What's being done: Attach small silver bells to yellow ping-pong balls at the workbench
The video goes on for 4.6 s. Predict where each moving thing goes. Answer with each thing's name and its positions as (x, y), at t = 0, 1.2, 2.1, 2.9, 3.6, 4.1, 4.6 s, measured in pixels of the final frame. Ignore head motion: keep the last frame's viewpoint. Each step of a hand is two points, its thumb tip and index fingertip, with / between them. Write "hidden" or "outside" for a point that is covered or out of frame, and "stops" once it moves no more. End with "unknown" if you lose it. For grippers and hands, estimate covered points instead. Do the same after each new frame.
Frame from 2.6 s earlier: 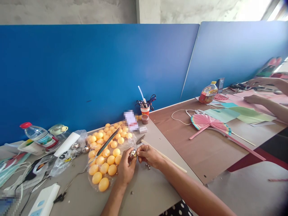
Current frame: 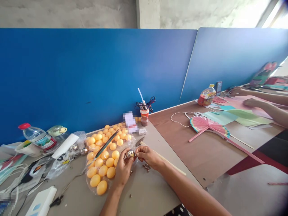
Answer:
right hand: (135, 155)/(137, 155) (136, 158)/(137, 157) (140, 153)/(140, 153) (148, 165)/(145, 168) (144, 165)/(143, 167) (137, 155)/(139, 154) (135, 157)/(136, 155)

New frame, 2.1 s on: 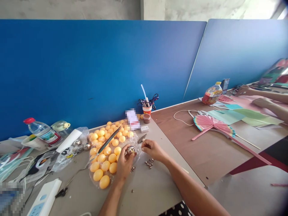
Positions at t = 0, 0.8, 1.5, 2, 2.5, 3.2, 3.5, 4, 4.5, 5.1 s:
right hand: (142, 150)/(142, 150) (149, 162)/(146, 165) (146, 162)/(145, 164) (139, 152)/(141, 151) (137, 154)/(138, 152) (137, 155)/(137, 154) (136, 153)/(138, 154) stops

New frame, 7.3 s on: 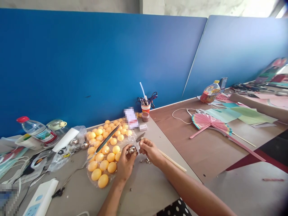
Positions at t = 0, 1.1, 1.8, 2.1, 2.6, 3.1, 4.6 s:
ping-pong ball covered in silver bells: (132, 150) (123, 147) (127, 148) (129, 148) (132, 149) stops
left hand: (135, 151)/(133, 145) (125, 148)/(121, 140) (130, 149)/(126, 143) (132, 150)/(128, 144) (135, 152)/(131, 145) stops
right hand: (139, 143)/(141, 146) (143, 160)/(141, 156) (141, 153)/(140, 154) (138, 150)/(139, 149) (136, 151)/(137, 151) stops

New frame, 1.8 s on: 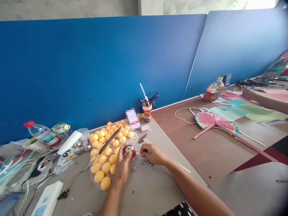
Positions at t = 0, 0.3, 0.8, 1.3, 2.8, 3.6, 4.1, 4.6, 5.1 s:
ping-pong ball covered in silver bells: (129, 149) (131, 150) (134, 151) (134, 151) (134, 152) (135, 152) (134, 152) (132, 152) (127, 151)
left hand: (131, 151)/(128, 145) (133, 151)/(130, 145) (137, 154)/(133, 147) (137, 155)/(134, 147) (137, 155)/(134, 147) (137, 154)/(135, 147) (137, 152)/(135, 148) (135, 152)/(132, 147) (125, 149)/(126, 145)
right hand: (143, 155)/(142, 156) (140, 151)/(141, 151) (137, 152)/(139, 153) (139, 153)/(139, 153) (137, 152)/(139, 153) (139, 148)/(141, 150) (140, 145)/(142, 148) (140, 146)/(142, 149) (140, 150)/(142, 151)

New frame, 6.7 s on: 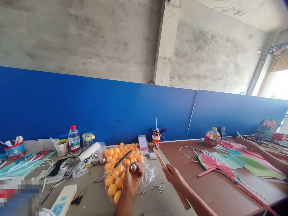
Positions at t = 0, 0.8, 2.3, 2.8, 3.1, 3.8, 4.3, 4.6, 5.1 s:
ping-pong ball covered in silver bells: (132, 168) (131, 169) (130, 175) (132, 175) stops
small hammer with wooden handle: (167, 171) (152, 172) (152, 177) (150, 179) (150, 181) (152, 179) (156, 176) (153, 181) (154, 178)
right hand: (162, 168)/(165, 175) (151, 183)/(154, 187) (152, 188)/(156, 192) (153, 191)/(156, 195) (155, 192)/(158, 197) (156, 190)/(159, 195) (158, 189)/(158, 190) (158, 195)/(157, 196) (157, 192)/(156, 194)

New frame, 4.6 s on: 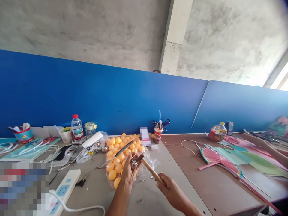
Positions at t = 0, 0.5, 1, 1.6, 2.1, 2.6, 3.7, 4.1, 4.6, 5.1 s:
ping-pong ball covered in silver bells: (134, 164) (134, 164) (134, 164) (137, 165) (137, 158) (137, 155) (129, 156) stops
small hammer with wooden handle: (153, 172) (154, 169) (161, 172) (151, 166) (143, 161) (146, 157) (144, 156) (145, 154) (147, 152) (145, 154)
left hand: (130, 153)/(133, 153) (129, 153)/(134, 152) (129, 152)/(135, 153) (131, 151)/(138, 153) (133, 151)/(140, 152) (136, 152)/(138, 151) (129, 152)/(130, 157) (129, 151)/(131, 152) stops
right hand: (156, 184)/(156, 185) (156, 182)/(155, 183) (156, 176)/(158, 176) unknown

